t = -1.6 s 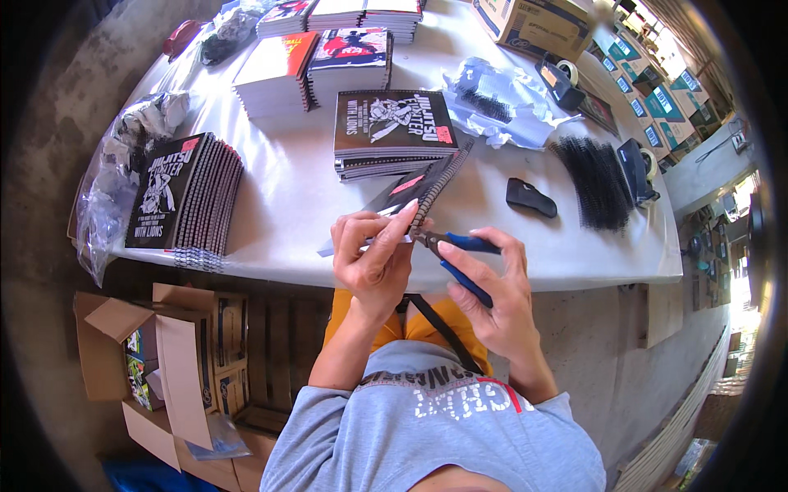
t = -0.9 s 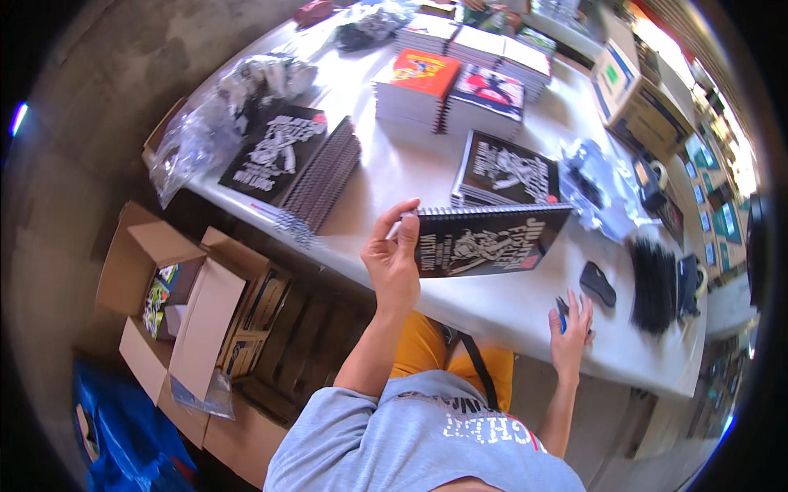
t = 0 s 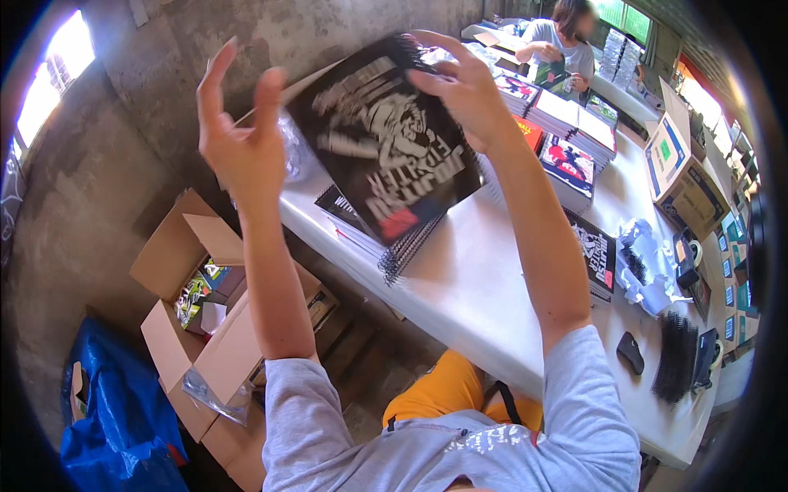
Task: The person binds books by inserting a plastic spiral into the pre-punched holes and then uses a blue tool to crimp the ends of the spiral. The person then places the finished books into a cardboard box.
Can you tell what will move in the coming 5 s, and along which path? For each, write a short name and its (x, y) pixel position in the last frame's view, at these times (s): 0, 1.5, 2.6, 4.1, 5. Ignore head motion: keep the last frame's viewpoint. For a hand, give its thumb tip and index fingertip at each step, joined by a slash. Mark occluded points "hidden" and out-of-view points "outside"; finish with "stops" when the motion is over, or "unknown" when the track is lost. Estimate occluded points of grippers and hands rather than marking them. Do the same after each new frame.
black Jiujitsu notebook: (384, 138) (386, 182) stops
black Jiujitsu notebook: (593, 252) (582, 250) (593, 323) (573, 346) (576, 343)
left hand: (280, 76)/(239, 58) (338, 244)/(322, 220) (521, 310)/(524, 281) (578, 372)/(588, 343) (588, 367)/(589, 341)
right hand: (408, 85)/(420, 39) (600, 257)/(610, 267) (590, 344)/(610, 328) (651, 364)/(655, 345) (614, 371)/(618, 355)

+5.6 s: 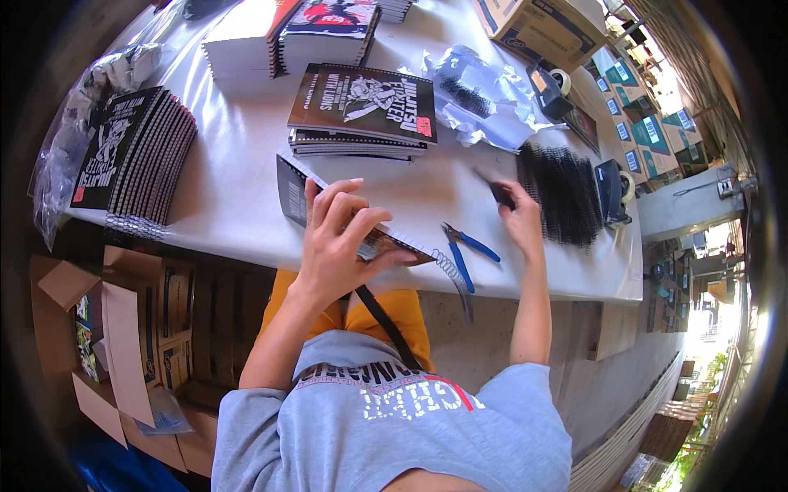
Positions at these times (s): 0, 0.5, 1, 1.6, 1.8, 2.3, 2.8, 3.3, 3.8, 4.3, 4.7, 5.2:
black Jiujitsu notebook: (345, 221) (346, 218) (367, 226) (371, 223) (369, 219) (370, 235) (372, 224) (349, 178) (353, 166) (343, 171) (328, 209) (119, 149)
blue-handled pliers: (464, 251) (464, 251) (464, 251) (464, 251) (464, 251) (462, 250) (459, 249) (457, 249) (379, 236) (344, 253) (443, 241) hidden
flat black rubber pad: (499, 193) (455, 225) (471, 226) (442, 206) (419, 174) (339, 211) (328, 173) (481, 192) stops
black plastic spiral coil: (456, 278) (441, 251) (450, 247) (414, 226) (403, 213) (393, 233) (374, 210) (352, 168) (357, 156) (346, 159) (324, 162) (69, 132)
left hand: (405, 256)/(381, 224) (413, 251)/(376, 228) (382, 232)/(336, 190) (369, 228)/(321, 195) (361, 218)/(310, 180) (349, 215)/(293, 171) (345, 203)/(286, 166) (316, 196)/(304, 176) (324, 201)/(321, 171) (305, 200)/(282, 166) (221, 198)/(177, 170) (50, 230)/(29, 235)
right hand: (500, 206)/(497, 186) (462, 237)/(455, 228) (433, 217)/(418, 209) (403, 207)/(382, 197) (397, 203)/(373, 180) (363, 189)/(332, 174) (369, 172)/(339, 160) (460, 253)/(475, 229) (366, 260)/(362, 215) (364, 260)/(340, 230) (424, 239)/(443, 209) (175, 74)/(197, 34)

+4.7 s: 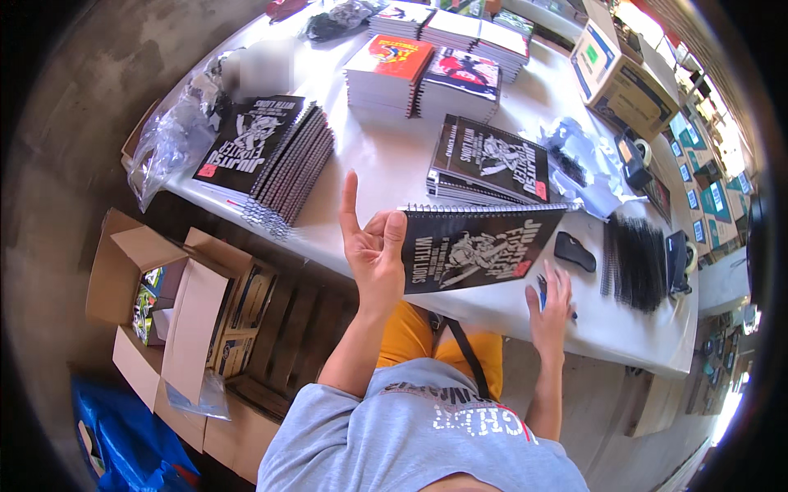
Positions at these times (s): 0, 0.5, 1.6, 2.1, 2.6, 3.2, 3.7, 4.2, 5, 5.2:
black Jiujitsu notebook: (478, 247) (291, 140) (257, 133) stops
black Jiujitsu notebook: (492, 159) (492, 159) (492, 159) (492, 159) (527, 157) (492, 244) (504, 248) stops
black plastic spiral coil: (490, 209) (240, 102) hidden hidden hidden hidden hidden hidden hidden hidden
black plastic spiral coil: hidden hidden hidden hidden hidden hidden hidden (618, 267) (570, 274) (566, 274)
left hand: (398, 216)/(350, 179) (190, 184)/(157, 178) (219, 198)/(189, 188) (461, 170)/(442, 151) (465, 170)/(451, 147) (501, 249)/(487, 205) (522, 266)/(525, 257) (527, 265)/(542, 247) (527, 274)/(539, 258) (528, 274)/(538, 260)
right hand: (530, 288)/(549, 266) (365, 94)/(383, 64) (485, 198)/(483, 152) (617, 310)/(633, 272) (554, 173)/(555, 171) (504, 270)/(517, 262) (606, 245)/(613, 237) (619, 245)/(620, 221) (560, 281)/(561, 267) (556, 280)/(557, 265)

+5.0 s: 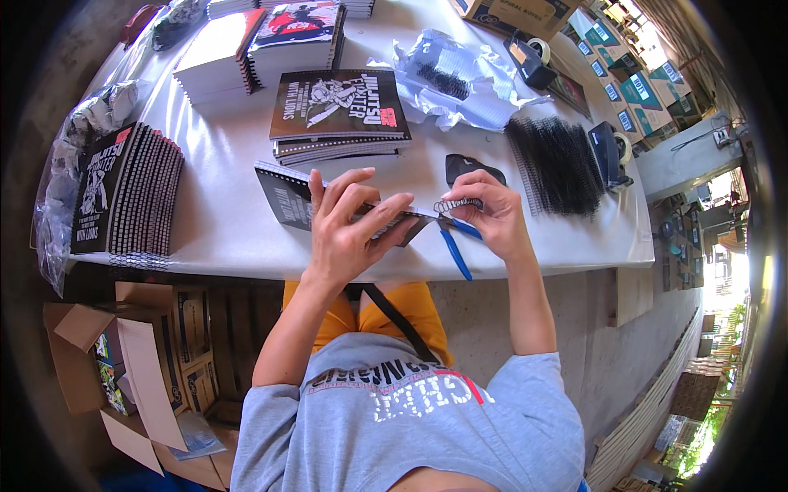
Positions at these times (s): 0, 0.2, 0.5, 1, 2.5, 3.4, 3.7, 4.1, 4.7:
black Jiujitsu notebook: (342, 207) (342, 207) (340, 209) (337, 210) (323, 230) (316, 218) (319, 225) (316, 225) (343, 228)
flat black rubber pad: (473, 170) (473, 170) (473, 170) (473, 170) (430, 216) (450, 248) (438, 224) (446, 250) (394, 186)
black plastic spiral coil: (458, 204) (453, 206) (455, 204) (456, 207) (458, 251) (448, 253) (445, 253) (406, 237) (416, 234)
left hand: (403, 221)/(407, 200) (404, 220)/(407, 202) (413, 227)/(406, 200) (428, 223)/(405, 194) (407, 245)/(363, 237) (392, 239)/(349, 184) (372, 228)/(324, 210) (378, 236)/(326, 222) (363, 234)/(311, 209)
right hand: (449, 215)/(442, 200) (444, 216)/(437, 200) (446, 219)/(440, 203) (446, 218)/(442, 200) (454, 229)/(445, 220) (421, 218)/(414, 214) (422, 213)/(411, 209) (419, 226)/(411, 221) (392, 201)/(374, 195)

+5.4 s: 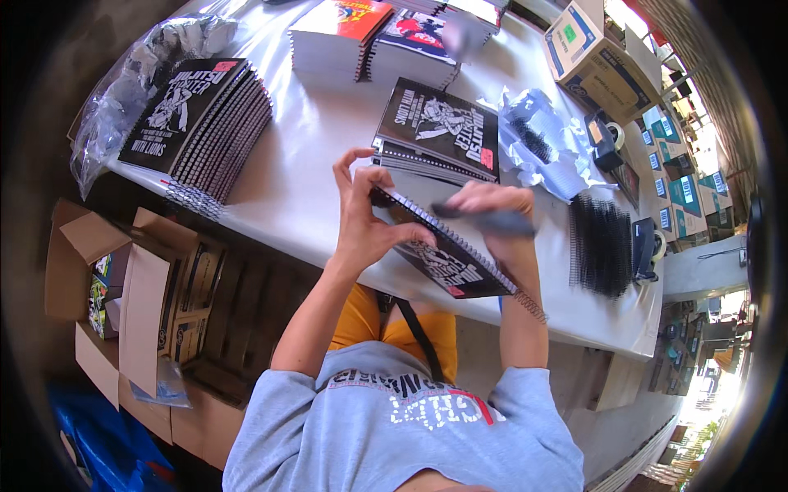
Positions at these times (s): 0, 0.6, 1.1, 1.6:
black Jiujitsu notebook: (441, 252) (443, 248) (447, 202) (469, 204)
flat black rubber pad: (492, 220) (424, 185) (545, 225) (545, 225)
black plastic spiral coil: (468, 250) (454, 235) (455, 189) (479, 194)
left hand: (432, 240)/(385, 177) (422, 224)/(374, 183) (412, 209)/(407, 183) (422, 218)/(436, 193)
right hand: (454, 222)/(440, 205) (463, 194)/(445, 174) (499, 289)/(515, 269) (452, 286)/(463, 242)

